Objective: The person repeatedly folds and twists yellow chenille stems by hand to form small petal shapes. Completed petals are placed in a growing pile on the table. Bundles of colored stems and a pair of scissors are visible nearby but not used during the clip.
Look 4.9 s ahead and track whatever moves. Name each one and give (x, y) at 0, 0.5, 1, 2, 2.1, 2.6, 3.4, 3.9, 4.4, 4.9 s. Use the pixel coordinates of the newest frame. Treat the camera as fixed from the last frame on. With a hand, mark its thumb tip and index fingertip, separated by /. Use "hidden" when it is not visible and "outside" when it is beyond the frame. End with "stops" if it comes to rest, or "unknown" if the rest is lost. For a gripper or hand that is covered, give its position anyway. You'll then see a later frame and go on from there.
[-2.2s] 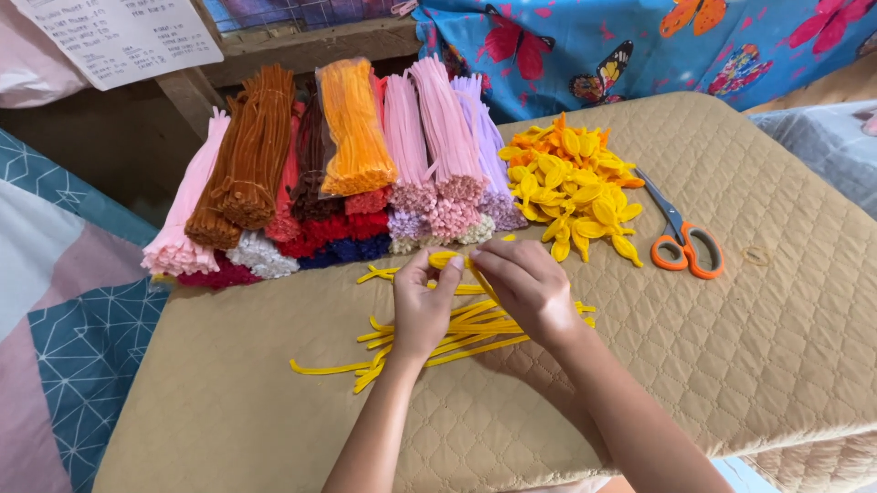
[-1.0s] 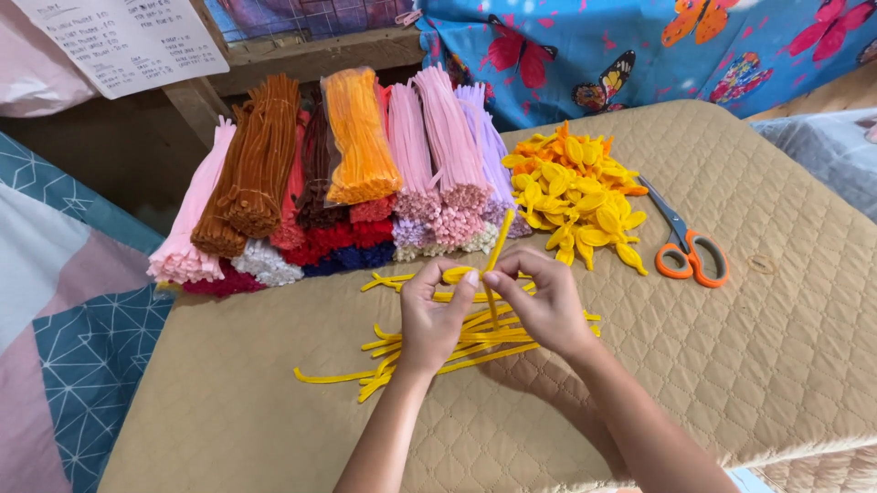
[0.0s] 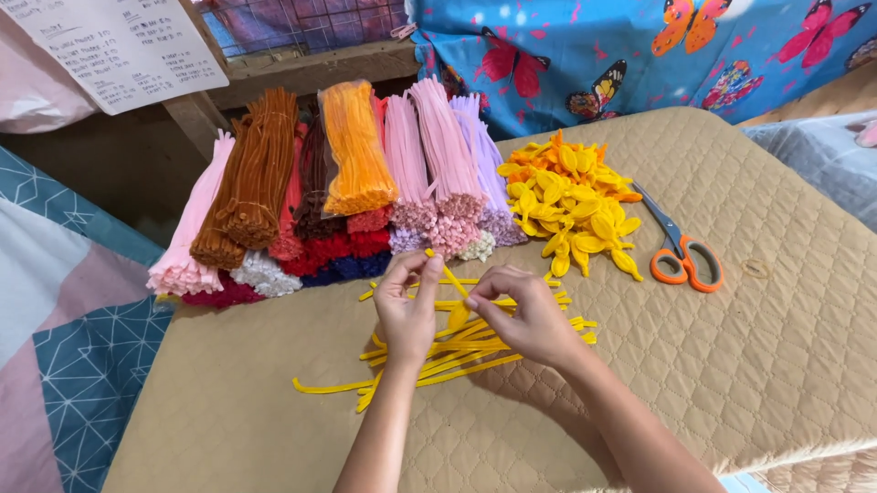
yellow chenille stem: (460, 299) (481, 285) (494, 290) (467, 271) (467, 270) (461, 281) (452, 278) (450, 276) (472, 283) (455, 277)
left hand: (439, 259)/(437, 255) (458, 281)/(453, 282) (488, 304)/(485, 305) (470, 284)/(471, 292) (472, 283)/(473, 291) (484, 283)/(481, 294) (470, 274)/(474, 280) (464, 275)/(472, 283) (480, 279)/(479, 294) (465, 278)/(466, 292)
right hand: (473, 302)/(473, 310) (495, 281)/(491, 285) (502, 276)/(497, 280) (476, 295)/(480, 281) (473, 291)/(477, 280) (480, 297)/(482, 288) (480, 288)/(477, 282) (481, 285)/(477, 281) (494, 289)/(492, 295) (483, 289)/(479, 285)

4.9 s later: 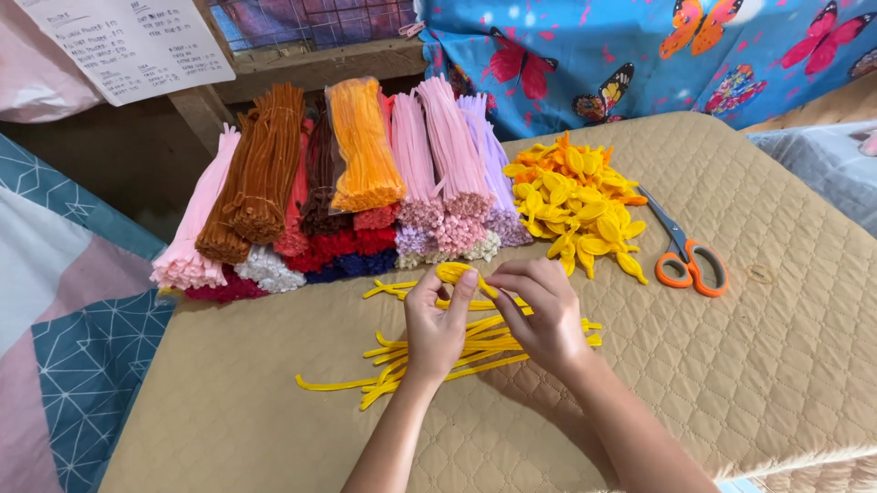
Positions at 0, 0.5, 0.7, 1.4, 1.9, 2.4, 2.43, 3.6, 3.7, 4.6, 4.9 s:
yellow chenille stem: (463, 275) (462, 274) (463, 274) (466, 277) (462, 279) (458, 279) (458, 279) (453, 278) (452, 277) (470, 284) (473, 293)
left hand: (473, 277)/(473, 291) (471, 275)/(471, 291) (473, 277)/(474, 291) (475, 278)/(478, 296) (477, 278)/(477, 298) (474, 276)/(475, 290) (474, 276)/(475, 289) (470, 273)/(470, 283) (469, 273)/(470, 282) (491, 286)/(476, 262) (469, 269)/(474, 268)
right hand: (490, 288)/(487, 284) (494, 283)/(498, 271) (492, 290)/(489, 280) (491, 290)/(487, 276) (491, 287)/(489, 297) (485, 298)/(487, 278) (488, 295)/(488, 281) (486, 294)/(487, 280) (485, 291)/(486, 282) (484, 306)/(482, 302) (486, 310)/(484, 306)

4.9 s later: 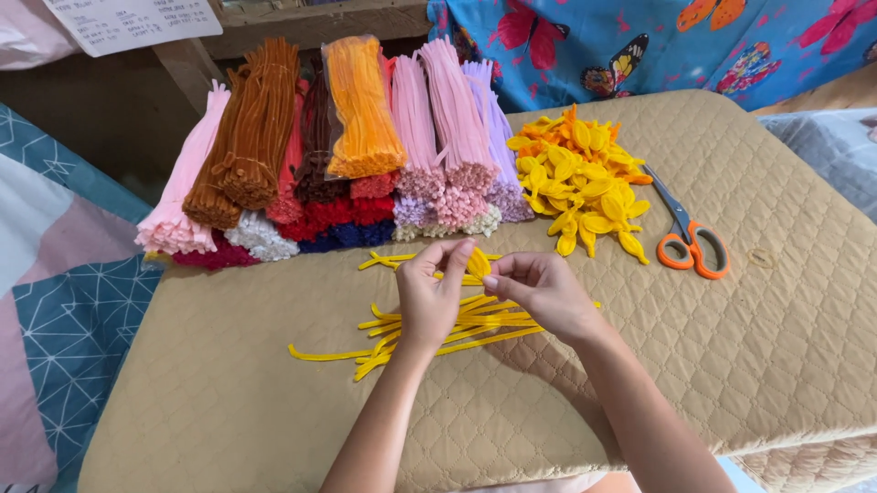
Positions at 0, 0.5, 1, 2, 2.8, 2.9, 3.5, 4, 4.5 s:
yellow chenille stem: (478, 264) (554, 230) stops
yellow chenille stem: hidden (486, 282) (476, 278) (488, 283) (443, 258) (436, 246) (463, 209) (502, 296) (489, 289)
left hand: (471, 242)/(476, 241) (411, 225)/(420, 212) (372, 218)/(376, 204) (378, 220)/(382, 206) (363, 217)/(371, 206) (332, 217)/(340, 204) (350, 214)/(358, 197) (467, 244)/(468, 241) (477, 248)/(477, 245)
right hand: (486, 285)/(484, 281) (532, 230)/(536, 211) (461, 284)/(469, 273) (484, 263)/(481, 259) (477, 280)/(469, 276) (487, 272)/(481, 268) (566, 201)/(559, 203) (501, 234)/(507, 222) (482, 259)/(479, 250)

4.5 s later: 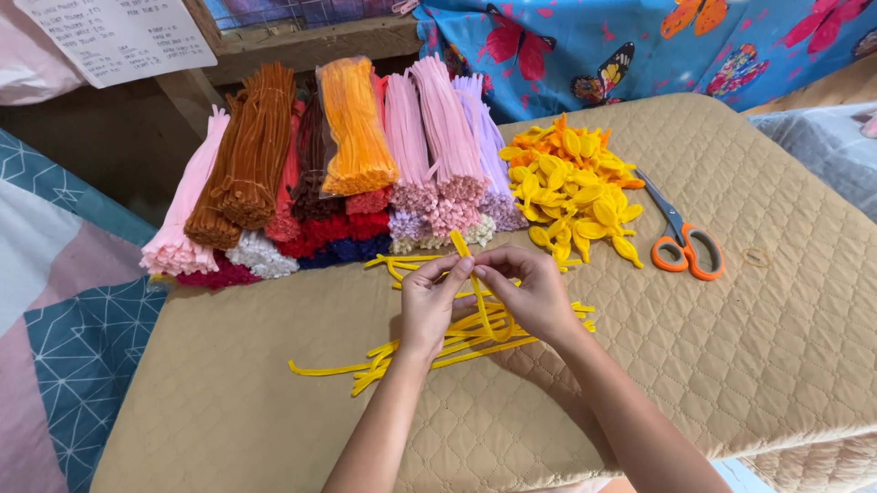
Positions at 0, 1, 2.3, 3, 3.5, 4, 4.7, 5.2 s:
yellow chenille stem: (482, 299) (435, 270) (494, 242) (490, 246) (495, 270) (494, 250) (481, 266) (482, 269)
left hand: (471, 259)/(471, 256) (376, 244)/(383, 241) (474, 254)/(467, 245) (460, 254)/(463, 247) (473, 268)/(477, 266) (467, 266)/(468, 265) (466, 269)/(470, 267) (469, 273)/(472, 272)
right hand: (475, 270)/(472, 261) (458, 286)/(462, 271) (484, 248)/(483, 243) (479, 253)/(481, 264) (482, 268)/(478, 263) (483, 265)/(489, 265) (486, 274)/(478, 265) (486, 270)/(485, 267)

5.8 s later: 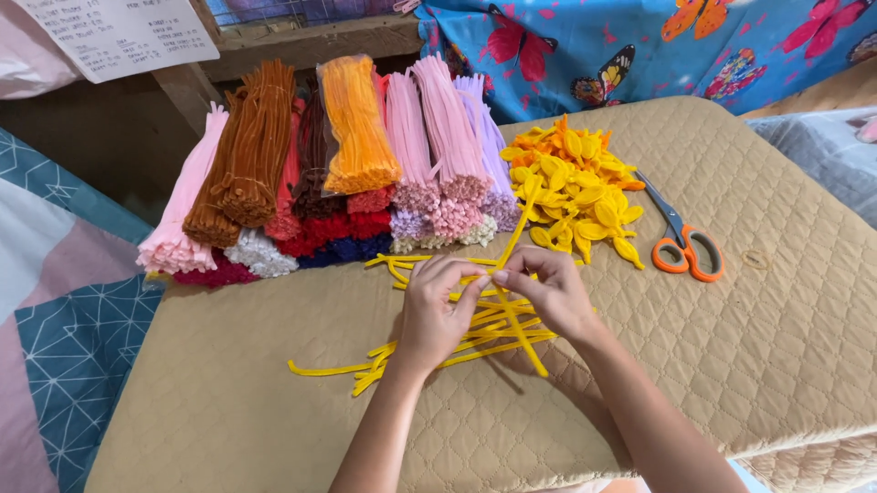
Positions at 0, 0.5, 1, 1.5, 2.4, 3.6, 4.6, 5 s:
yellow chenille stem: (496, 277) (486, 258) (486, 268) (478, 267) (475, 263) (475, 351) (483, 279) (484, 278)
left hand: (483, 278)/(484, 275) (482, 267)/(473, 243) (475, 273)/(473, 275) (476, 274)/(471, 283) (477, 265)/(476, 272) (471, 352)/(466, 347) (481, 287)/(483, 290) (484, 291)/(484, 293)
right hand: (496, 276)/(502, 288) (489, 261)/(488, 270) (498, 259)/(500, 261) (502, 252)/(497, 247) (487, 281)/(486, 285) (482, 333)/(485, 331) (501, 264)/(495, 258) (495, 281)/(489, 280)

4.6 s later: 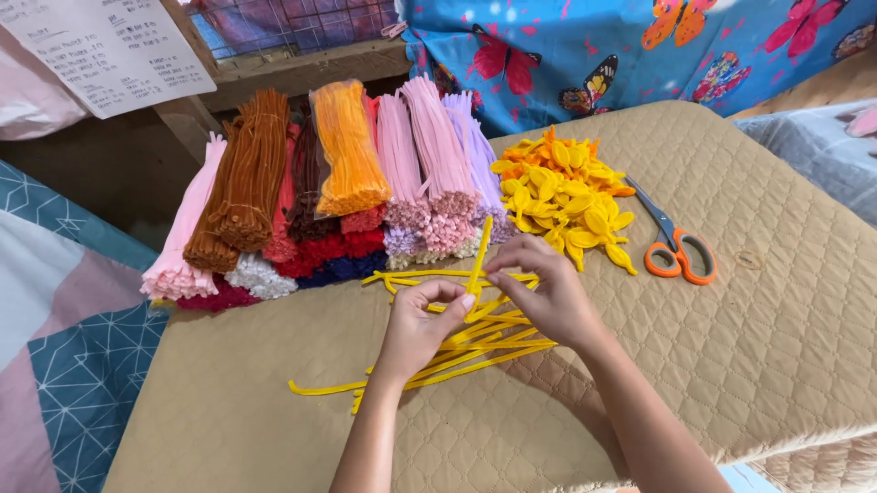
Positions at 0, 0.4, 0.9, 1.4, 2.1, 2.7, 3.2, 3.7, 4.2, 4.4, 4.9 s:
yellow chenille stem: (473, 292) (474, 291) (477, 291) (475, 287) (480, 285) (476, 282) (478, 290) (484, 300) (473, 282) (482, 288) (489, 305)
left hand: (472, 300)/(474, 302) (474, 304)/(475, 305) (475, 305)/(475, 302) (474, 305)/(477, 301) (477, 306)/(481, 303) (479, 288)/(478, 305) (479, 304)/(467, 322) (483, 317)/(466, 332) (471, 295)/(463, 310) (480, 298)/(469, 311) (486, 325)/(468, 336)
right hand: (490, 277)/(483, 270) (485, 293)/(478, 293) (488, 299)/(481, 272) (479, 292)/(472, 290) (483, 288)/(472, 285) (479, 286)/(473, 282) (478, 297)/(475, 293) (502, 271)/(508, 280) (477, 287)/(480, 289) (495, 277)/(491, 285) (521, 260)/(495, 254)

